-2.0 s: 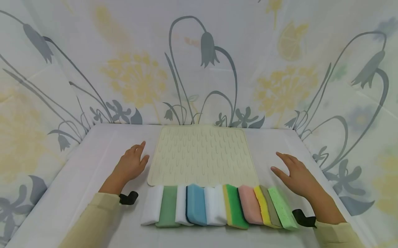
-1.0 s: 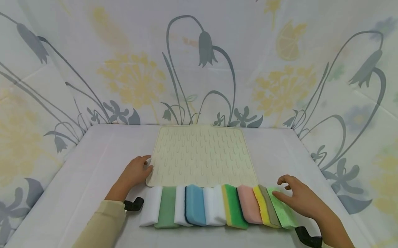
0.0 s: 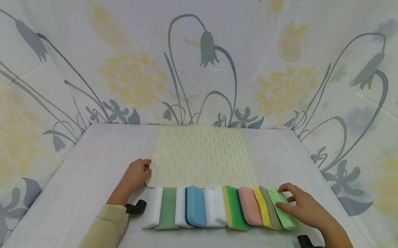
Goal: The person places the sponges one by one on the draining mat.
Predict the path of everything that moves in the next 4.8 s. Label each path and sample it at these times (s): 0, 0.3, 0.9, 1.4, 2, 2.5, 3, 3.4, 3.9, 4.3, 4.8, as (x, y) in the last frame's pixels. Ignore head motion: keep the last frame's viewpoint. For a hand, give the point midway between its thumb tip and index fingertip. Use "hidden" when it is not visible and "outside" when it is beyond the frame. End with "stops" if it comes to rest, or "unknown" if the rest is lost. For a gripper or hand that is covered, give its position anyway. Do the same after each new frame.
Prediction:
light green sponge: (283, 209) (283, 202) (275, 183) (263, 169) (249, 157) (237, 150) (224, 144) (215, 141) (204, 139) (195, 137) (185, 136)
right hand: (276, 197) (276, 190) (267, 172) (256, 159) (243, 149) (231, 142) (219, 137) (210, 134) (200, 131) (191, 128) (183, 128)

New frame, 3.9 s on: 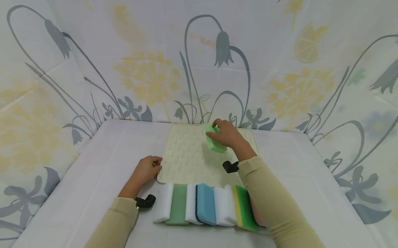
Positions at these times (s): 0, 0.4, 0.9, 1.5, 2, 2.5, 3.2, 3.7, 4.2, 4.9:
light green sponge: (215, 138) (207, 136) (196, 135) (188, 132) (185, 134) (182, 136) (178, 138) stops
right hand: (212, 130) (203, 127) (195, 127) (188, 124) (185, 125) (182, 128) (180, 130) (180, 134) (181, 130) (189, 134)

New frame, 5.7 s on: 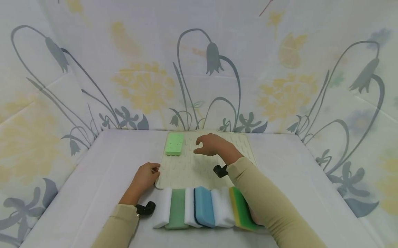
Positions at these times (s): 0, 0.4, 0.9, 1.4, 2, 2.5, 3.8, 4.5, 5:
right hand: (197, 148) (205, 151) (215, 155) (227, 160) (242, 167) (256, 177) (270, 194) stops

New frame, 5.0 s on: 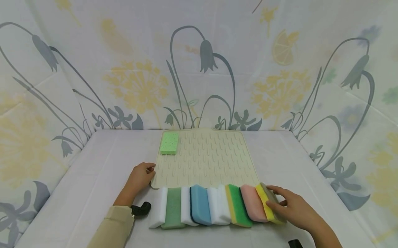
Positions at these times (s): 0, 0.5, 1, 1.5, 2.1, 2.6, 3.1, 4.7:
yellow sponge with gray-brown scouring pad: (271, 203) (270, 195) (262, 183) (252, 172) (238, 163) (227, 157) (218, 153) (200, 142)
right hand: (266, 194) (266, 186) (259, 175) (250, 165) (237, 157) (226, 152) (217, 147) (198, 136)

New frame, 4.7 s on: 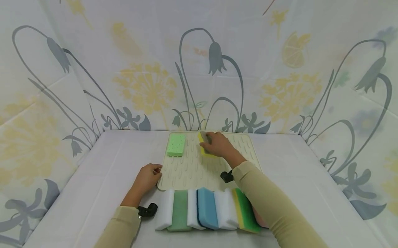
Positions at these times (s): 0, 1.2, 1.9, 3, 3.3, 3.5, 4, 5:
yellow sponge with gray-brown scouring pad: (207, 144) (199, 144) stops
right hand: (205, 138) (198, 138) (194, 141) (195, 140) (197, 140) (198, 140) (201, 143) (218, 153)

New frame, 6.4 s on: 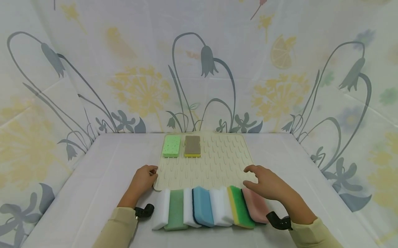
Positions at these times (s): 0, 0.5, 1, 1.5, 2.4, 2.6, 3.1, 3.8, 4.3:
pink sponge with dark scouring pad: (257, 206) (257, 206) (256, 204) (256, 205) (257, 201) (257, 200) (251, 193) (233, 178) (219, 169)
right hand: (245, 176) (249, 185) (250, 193) (249, 193) (250, 190) (250, 188) (246, 182) (231, 168) (219, 160)

